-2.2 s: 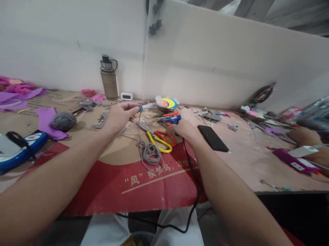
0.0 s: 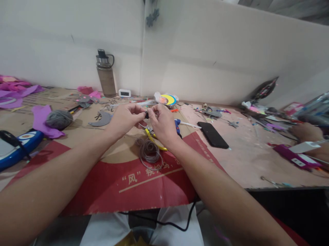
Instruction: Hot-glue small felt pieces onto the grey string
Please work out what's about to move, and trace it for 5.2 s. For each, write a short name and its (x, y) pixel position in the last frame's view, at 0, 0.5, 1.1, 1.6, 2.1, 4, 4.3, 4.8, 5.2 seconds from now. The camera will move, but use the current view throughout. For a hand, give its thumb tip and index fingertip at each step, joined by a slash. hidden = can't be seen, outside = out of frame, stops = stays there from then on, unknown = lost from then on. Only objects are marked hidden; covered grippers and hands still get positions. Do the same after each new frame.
blue hot glue gun: (177, 126) (177, 126) (177, 126) (177, 126) (177, 126) (177, 113) (166, 97) (160, 101) (159, 102)
small blue-grey felt piece: (147, 115) (143, 111) (144, 109) (148, 113) (147, 116) (122, 94) (126, 96) (130, 98) (131, 99)
loose grey string: (150, 151) (150, 151) (150, 151) (150, 151) (150, 151) (142, 147) stops
left hand: (148, 115)/(148, 115) (143, 110)/(142, 111) (145, 109)/(142, 110) (148, 112)/(149, 113) (148, 112)/(147, 117) (122, 94)/(120, 95) (125, 97)/(124, 100) (128, 98)/(127, 100) (130, 98)/(128, 101)
right hand: (149, 109)/(150, 114) (146, 111)/(148, 116) (147, 109)/(149, 112) (151, 112)/(153, 115) (150, 114)/(152, 117) (171, 117)/(171, 118) (161, 111)/(160, 103) (156, 115)/(154, 108) (154, 115)/(153, 110)

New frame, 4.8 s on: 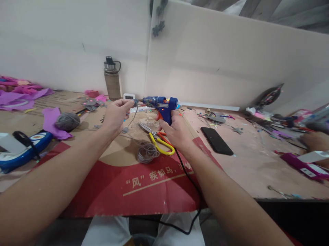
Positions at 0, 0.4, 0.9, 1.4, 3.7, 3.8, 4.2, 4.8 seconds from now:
blue hot glue gun: (164, 106) (164, 107) (163, 107) (163, 107) (173, 111) (173, 116) (183, 127) (183, 127)
small blue-grey felt piece: (136, 103) (136, 103) (136, 103) (136, 103) (134, 102) (137, 103) (147, 109) (151, 113)
left hand: (134, 102)/(133, 104) (136, 102)/(134, 105) (135, 102)/(133, 105) (136, 102)/(134, 105) (134, 103)/(132, 104) (137, 104)/(135, 105) (147, 109)/(144, 110) (152, 113)/(149, 113)
right hand: (161, 120)/(159, 113) (159, 119)/(157, 115) (158, 119)/(157, 110) (158, 120)/(157, 111) (167, 119)/(168, 118) (168, 123)/(172, 124) (153, 115)/(157, 112) (154, 113)/(156, 117)

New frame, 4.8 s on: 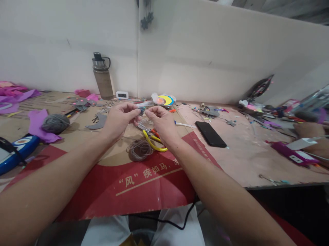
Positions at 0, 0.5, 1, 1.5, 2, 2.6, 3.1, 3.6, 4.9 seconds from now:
small blue-grey felt piece: (142, 111) (143, 113) (144, 115) (142, 116) (145, 118) (144, 119) (145, 121) (145, 118) (144, 115)
left hand: (143, 110)/(140, 111) (144, 113)/(143, 112) (146, 117)/(147, 115) (142, 115)/(142, 118) (147, 118)/(147, 119) (145, 118)/(143, 120) (148, 120)/(148, 120) (147, 119)/(148, 117) (145, 114)/(142, 115)

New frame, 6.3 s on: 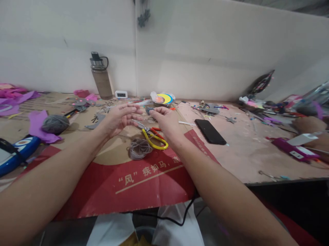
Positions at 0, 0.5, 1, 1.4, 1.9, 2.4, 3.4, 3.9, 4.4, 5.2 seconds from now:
blue hot glue gun: (173, 121) (173, 121) (173, 121) (173, 121) (173, 121) (173, 121) (173, 121) (173, 121) (173, 121) (170, 114)
small blue-grey felt piece: (149, 111) (153, 110) (147, 113) (146, 114) (144, 115) (142, 117) (139, 115) (143, 115) (132, 105) (127, 102)
left hand: (138, 110)/(140, 108) (124, 108)/(123, 118) (143, 115)/(145, 118) (144, 120)/(143, 119) (143, 114)/(144, 117) (142, 116)/(141, 117) (138, 113)/(138, 115) (141, 115)/(141, 113) (130, 106)/(129, 106) (126, 102)/(124, 103)
right hand: (150, 110)/(152, 113) (155, 109)/(157, 113) (147, 113)/(150, 116) (147, 114)/(150, 118) (146, 114)/(150, 118) (143, 117)/(145, 118) (144, 115)/(144, 116) (146, 114)/(147, 117) (137, 124)/(134, 130) (164, 120)/(166, 119)

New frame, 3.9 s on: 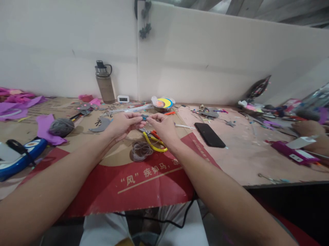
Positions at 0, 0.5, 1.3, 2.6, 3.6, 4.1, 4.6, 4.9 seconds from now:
blue hot glue gun: (171, 125) (171, 125) (169, 117) (149, 109) (147, 110) (151, 109) (167, 118) (174, 126)
small blue-grey felt piece: (144, 118) (134, 109) (130, 106) (131, 110) (129, 109) (128, 109) (132, 108) (138, 110)
left hand: (143, 118)/(143, 117) (132, 110)/(131, 110) (128, 107)/(127, 108) (130, 109)/(129, 110) (129, 108)/(129, 109) (127, 108)/(126, 110) (130, 108)/(128, 109) (135, 111)/(135, 111)
right hand: (147, 117)/(148, 121) (139, 127)/(136, 132) (165, 123)/(167, 122) (149, 120)/(150, 115) (149, 121)/(148, 113) (151, 120)/(150, 114) (162, 123)/(169, 123) (157, 112)/(161, 118)

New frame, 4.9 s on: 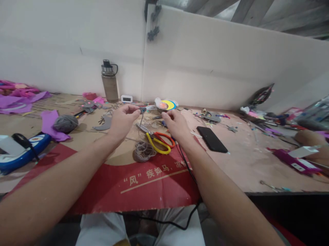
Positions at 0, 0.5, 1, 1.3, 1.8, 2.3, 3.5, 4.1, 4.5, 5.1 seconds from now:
small blue-grey felt piece: (143, 110) (147, 114) (149, 115) (151, 117) (150, 119) (150, 122) (149, 123) (147, 128) (148, 128) (140, 111)
left hand: (141, 111)/(140, 111) (147, 114)/(145, 115) (150, 117)/(148, 116) (151, 116)/(150, 115) (150, 117)/(150, 119) (151, 122)/(149, 124) (148, 126)/(148, 126) (147, 129)/(149, 127) (149, 128)/(148, 127) (140, 112)/(138, 112)
right hand: (162, 113)/(165, 120) (150, 115)/(152, 117) (152, 115)/(154, 113) (153, 116)/(154, 118) (152, 118)/(153, 121) (151, 121)/(153, 124) (152, 122)/(152, 124) (151, 126)/(149, 127) (150, 124)/(150, 125) (142, 130)/(138, 134)

